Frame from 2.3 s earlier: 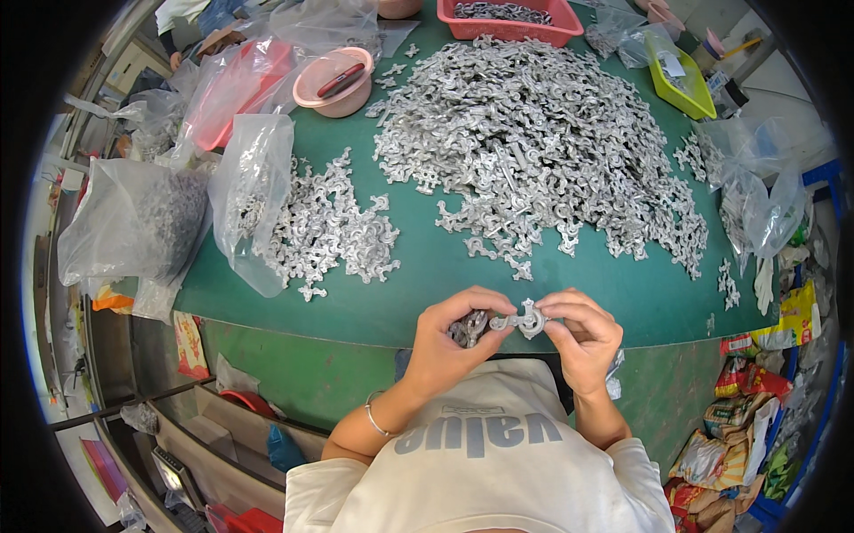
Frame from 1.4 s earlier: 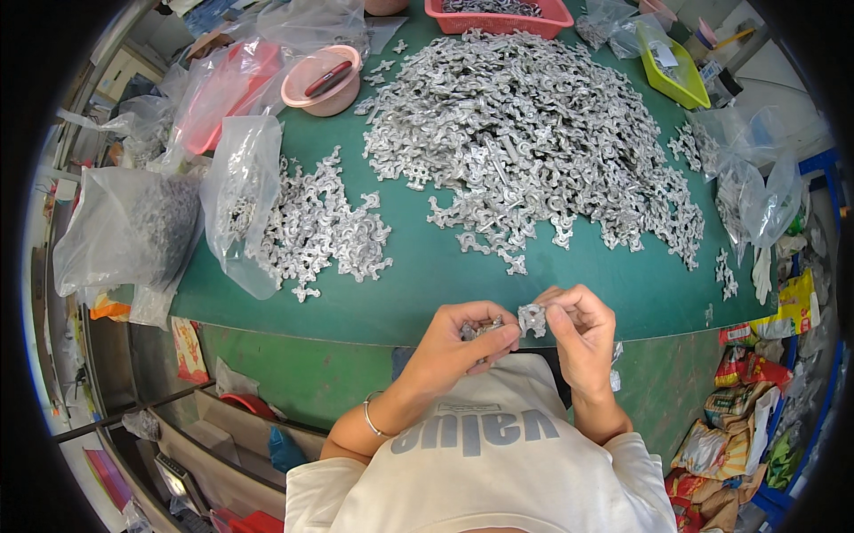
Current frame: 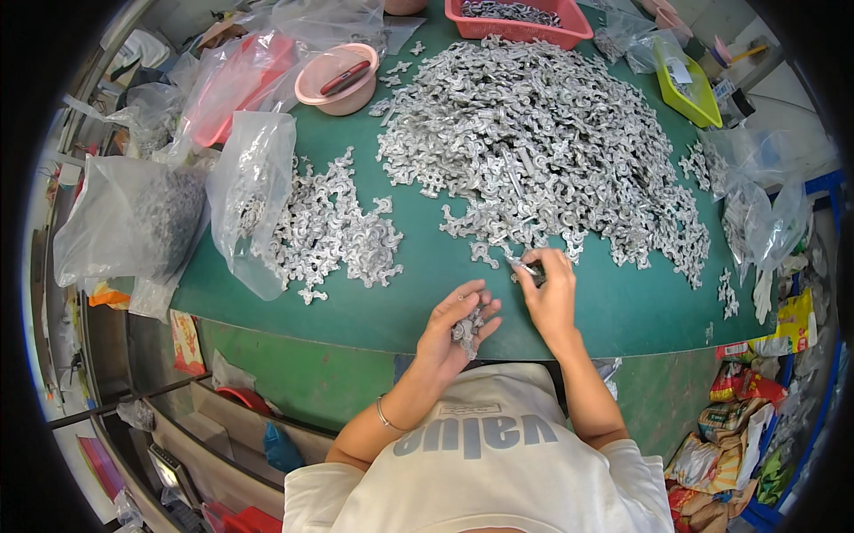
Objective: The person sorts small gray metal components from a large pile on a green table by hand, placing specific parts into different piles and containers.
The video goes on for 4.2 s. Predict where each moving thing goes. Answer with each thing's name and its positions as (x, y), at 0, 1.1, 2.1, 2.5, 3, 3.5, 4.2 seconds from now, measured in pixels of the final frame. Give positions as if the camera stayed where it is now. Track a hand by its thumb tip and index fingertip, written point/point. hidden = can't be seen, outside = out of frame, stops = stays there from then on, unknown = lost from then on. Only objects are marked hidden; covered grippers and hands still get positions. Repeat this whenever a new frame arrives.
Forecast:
handful of small gray metal parts: (467, 330) (477, 329) (518, 328) (522, 329) (514, 319) (521, 315) (474, 325)
gray cross-shaped metal part: (524, 268) (536, 323) (577, 350) (578, 352) (568, 334) (544, 312) hidden
left hand: (474, 296)/(482, 287) (517, 334)/(526, 308) (560, 343)/(577, 323) (559, 344)/(576, 324) (558, 321)/(550, 322) (544, 315)/(547, 309) (485, 300)/(490, 294)
right hand: (518, 270)/(527, 263) (549, 338)/(556, 313) (559, 384)/(592, 360) (556, 386)/(592, 366) (591, 338)/(590, 347) (564, 321)/(551, 331) (552, 287)/(552, 287)

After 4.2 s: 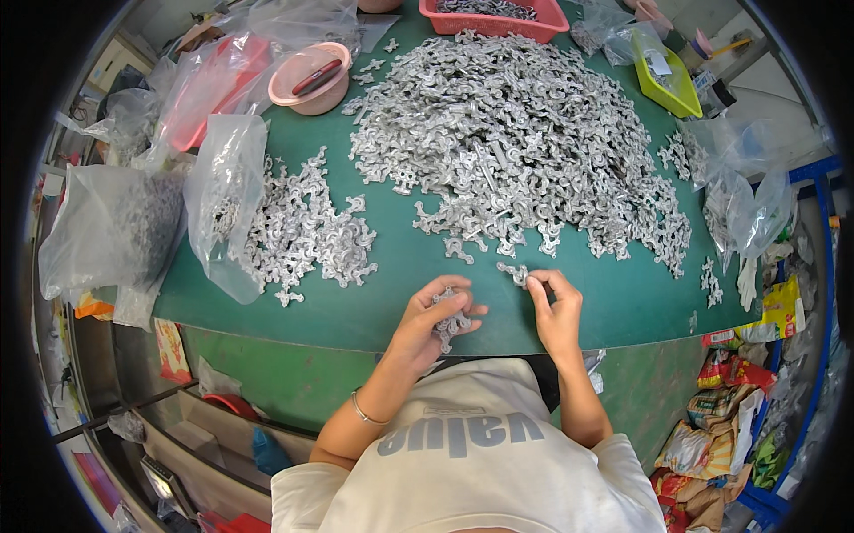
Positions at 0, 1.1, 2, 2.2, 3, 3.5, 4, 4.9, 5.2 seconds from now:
handful of small gray metal parts: (451, 321) (471, 356) (473, 367) (472, 366) (479, 374) (483, 380) (481, 380) (460, 367) (466, 379)
gray cross-shaped metal part: (515, 273) (537, 345) (544, 358) (544, 357) (546, 364) (550, 370) (550, 371) (529, 364) (531, 365)
left hand: (461, 295)/(466, 289) (512, 374)/(507, 353) (514, 387)/(510, 364) (513, 386)/(510, 365) (523, 398)/(515, 379) (525, 406)/(520, 386) (525, 406)/(520, 385) (506, 380)/(521, 347) (509, 390)/(527, 355)
right hand: (529, 280)/(530, 280) (557, 318)/(540, 327) (568, 332)/(548, 339) (566, 332)/(548, 337) (564, 332)/(550, 341) (573, 339)/(551, 346) (579, 341)/(551, 348) (552, 355)/(539, 350) (549, 355)/(536, 345)

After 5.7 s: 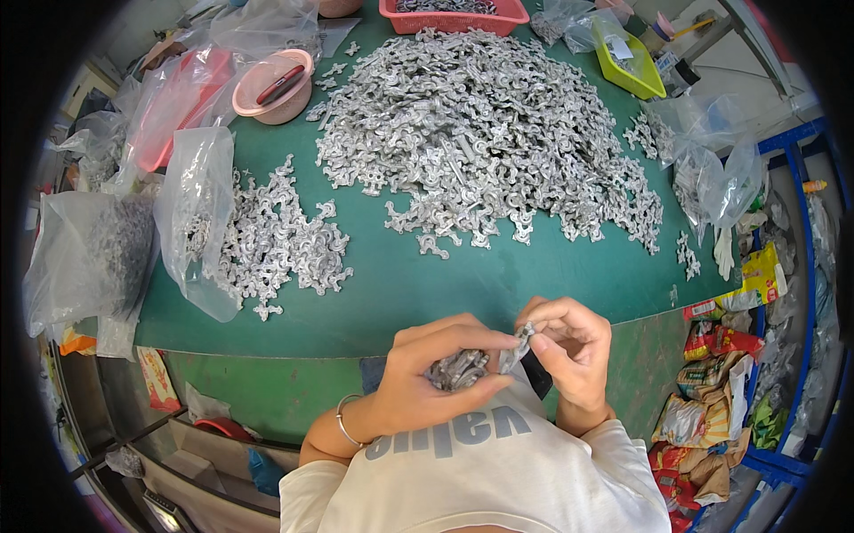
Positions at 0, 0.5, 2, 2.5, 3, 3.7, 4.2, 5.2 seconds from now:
handful of small gray metal parts: (458, 370) (462, 366) (465, 378) (449, 341) (433, 330) (442, 334) (446, 340) (447, 347)
gray cross-shaped metal part: (516, 348) (519, 346) (533, 355) (505, 341) (500, 308) (509, 341) (508, 347) (506, 353)
left hand: (506, 379)/(515, 339) (508, 377)/(517, 337) (513, 401)/(515, 357) (491, 342)/(495, 317) (477, 325)/(475, 297) (484, 338)/(493, 314) (487, 349)/(493, 318) (490, 352)/(495, 323)
right hand: (529, 338)/(522, 321) (525, 335)/(524, 321) (553, 320)/(529, 337) (527, 316)/(512, 311) (505, 349)/(516, 329) (525, 378)/(532, 361) (516, 390)/(523, 374) (509, 397)/(512, 383)

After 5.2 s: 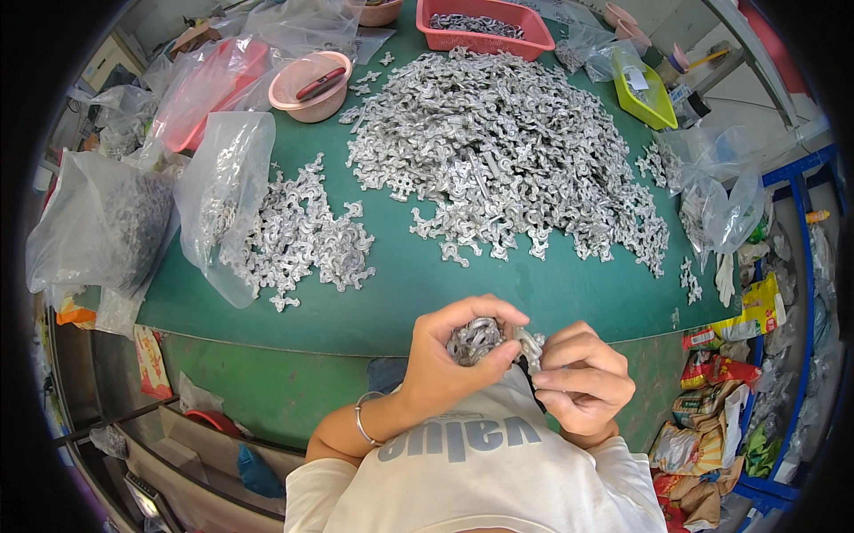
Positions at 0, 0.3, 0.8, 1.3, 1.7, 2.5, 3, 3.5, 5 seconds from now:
handful of small gray metal parts: (474, 341) (476, 343) (481, 343) (497, 336) (514, 327) (534, 312) (530, 306) (550, 309) (581, 295)
gray cross-shaped metal part: (530, 348) (530, 348) (539, 343) (555, 337) (566, 331) (680, 299) hidden hidden hidden
gray cross-shaped metal part: hidden hidden hidden hidden hidden hidden hidden (621, 257) (616, 296)
left hand: (513, 348)/(521, 320) (513, 351)/(525, 321) (517, 351)/(531, 321) (533, 344)/(539, 319) (545, 327)/(549, 311) (546, 278)/(551, 276) (532, 278)/(535, 275) (565, 289)/(563, 271) (607, 299)/(607, 283)
right hand: (529, 391)/(536, 374) (535, 388)/(538, 372) (552, 376)/(558, 358) (570, 359)/(578, 345) (580, 362)/(583, 349) (682, 302)/(681, 301) (633, 259)/(640, 251) (629, 267)/(631, 266) (616, 309)/(628, 295)

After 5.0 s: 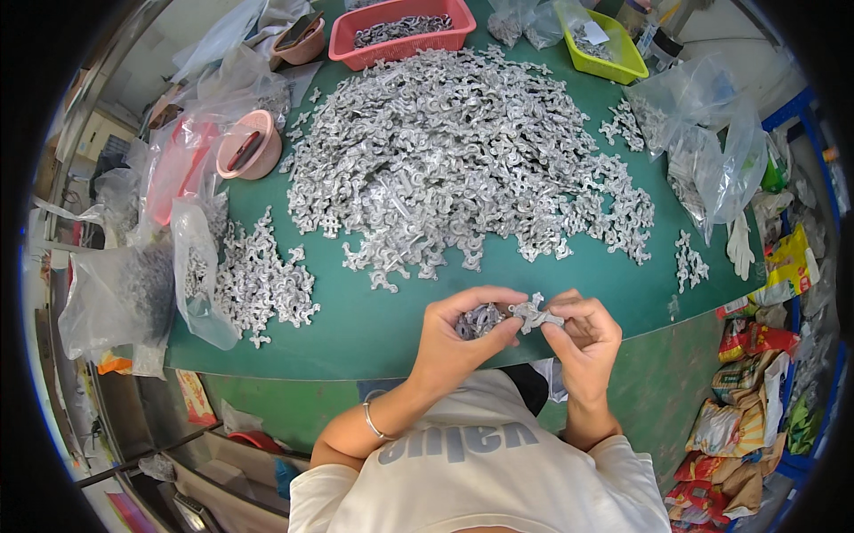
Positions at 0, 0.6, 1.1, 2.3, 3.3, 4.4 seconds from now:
handful of small gray metal parts: (479, 321) (498, 321) (462, 317) (457, 322) (470, 314) (603, 370)
gray cross-shaped metal part: (534, 314) (554, 317) (675, 267) hidden hidden hidden
left hand: (515, 322)/(518, 300) (534, 320)/(538, 298) (482, 294)/(488, 283) (470, 292)/(469, 275) (460, 280)/(479, 267) (549, 334)/(575, 315)
right hand: (541, 328)/(553, 311) (559, 329)/(573, 318) (656, 270)/(668, 262) (575, 252)/(585, 238) (574, 255)/(590, 242) (625, 364)/(619, 362)

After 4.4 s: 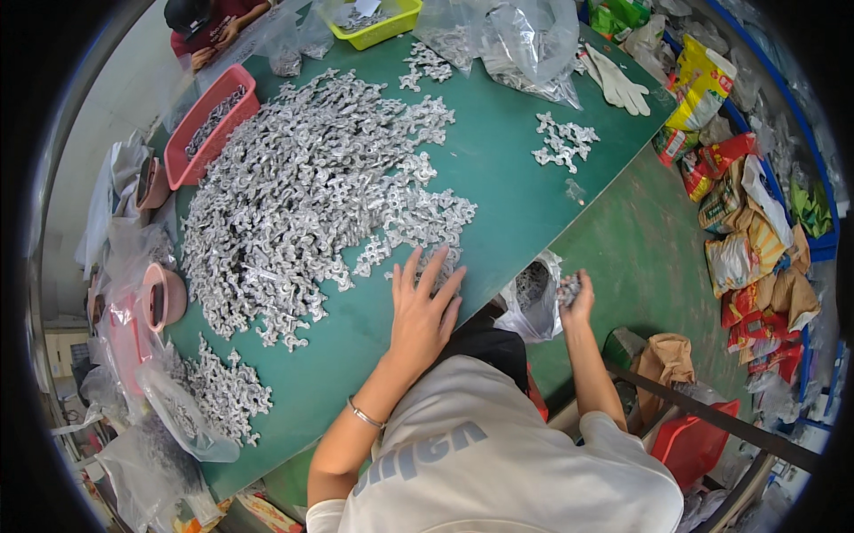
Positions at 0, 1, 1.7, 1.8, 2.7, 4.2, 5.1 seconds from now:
gray cross-shaped metal part: hidden hidden (399, 241) (411, 235) (371, 364) hidden hidden
left hand: (453, 300)/(461, 269) (384, 323)/(384, 299) (357, 356)/(354, 333) (357, 357)/(352, 336) (361, 380)/(353, 364) (380, 365)/(377, 345) (364, 361)/(361, 351)
right hand: (585, 270)/(578, 272) (425, 272)/(433, 228) (407, 256)/(409, 233) (411, 247)/(415, 233) (392, 363)/(379, 346) (479, 87)/(487, 80) (438, 67)/(424, 58)

